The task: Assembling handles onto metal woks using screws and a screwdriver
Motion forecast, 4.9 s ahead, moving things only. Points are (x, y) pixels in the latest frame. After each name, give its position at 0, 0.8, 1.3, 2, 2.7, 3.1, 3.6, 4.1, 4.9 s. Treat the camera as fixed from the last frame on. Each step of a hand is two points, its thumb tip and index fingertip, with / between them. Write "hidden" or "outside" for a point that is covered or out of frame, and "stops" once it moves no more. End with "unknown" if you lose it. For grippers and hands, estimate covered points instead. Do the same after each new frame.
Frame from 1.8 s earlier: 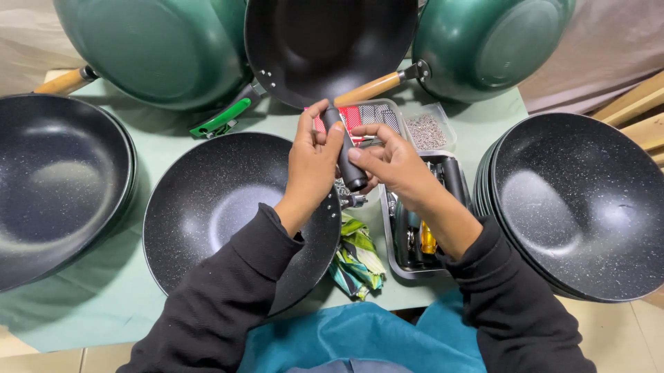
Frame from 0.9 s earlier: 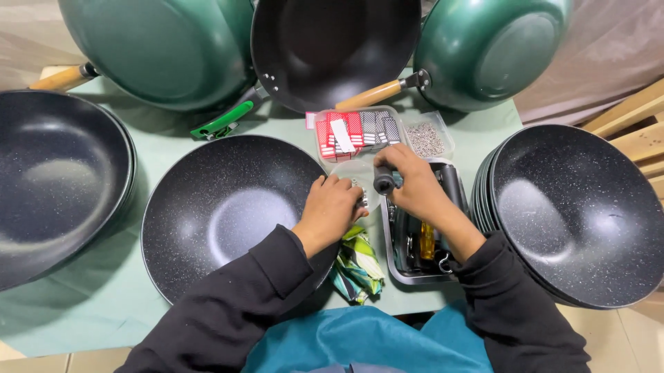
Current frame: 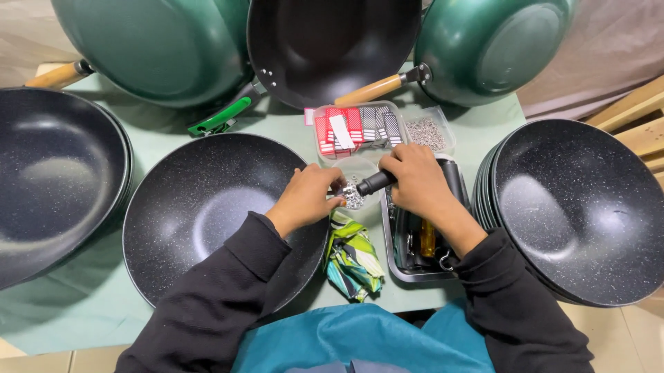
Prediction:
black cylindrical wok handle: (392, 176) (374, 177) (367, 179) (366, 180) (371, 178) (374, 177) (373, 177) (373, 177) (388, 165)
right hand: (401, 183)/(382, 166) (359, 195)/(361, 180) (345, 199)/(352, 183) (346, 198)/(355, 183) (346, 189)/(358, 180) (350, 188)/(361, 180) (352, 188)/(361, 179) (349, 188)/(359, 179) (363, 171)/(365, 154)

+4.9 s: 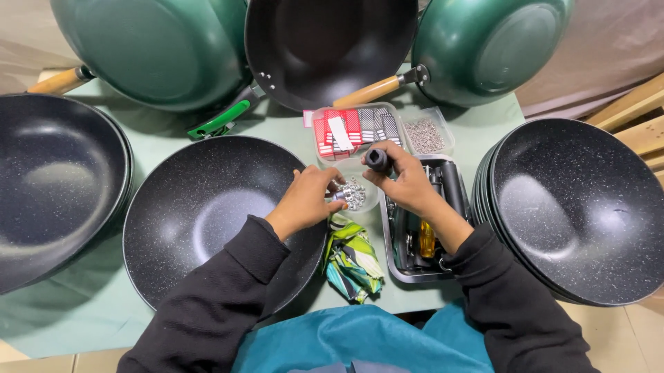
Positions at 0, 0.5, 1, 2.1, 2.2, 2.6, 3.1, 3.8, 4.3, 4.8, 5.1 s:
black cylindrical wok handle: (386, 167) (389, 182) (388, 184) stops
right hand: (361, 174)/(364, 156) (379, 192)/(372, 174) (379, 197)/(372, 178) (378, 197)/(372, 182) (379, 198)/(371, 182) (381, 198)/(372, 182) (383, 196)/(369, 187) (379, 192)/(366, 186) (374, 198)/(363, 188) stops

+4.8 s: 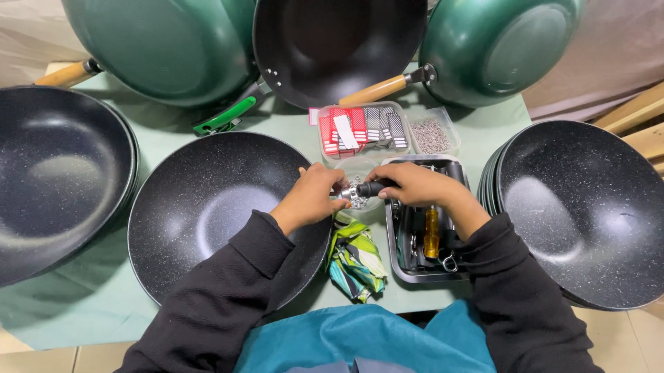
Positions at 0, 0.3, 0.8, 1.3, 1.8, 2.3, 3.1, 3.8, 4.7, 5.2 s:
right hand: (379, 194)/(370, 183) (376, 196)/(370, 183) (365, 201)/(360, 184) (364, 200)/(362, 185) (370, 200)/(366, 183) (366, 204)/(363, 187) (370, 204)/(368, 188) (363, 204)/(360, 189) stops

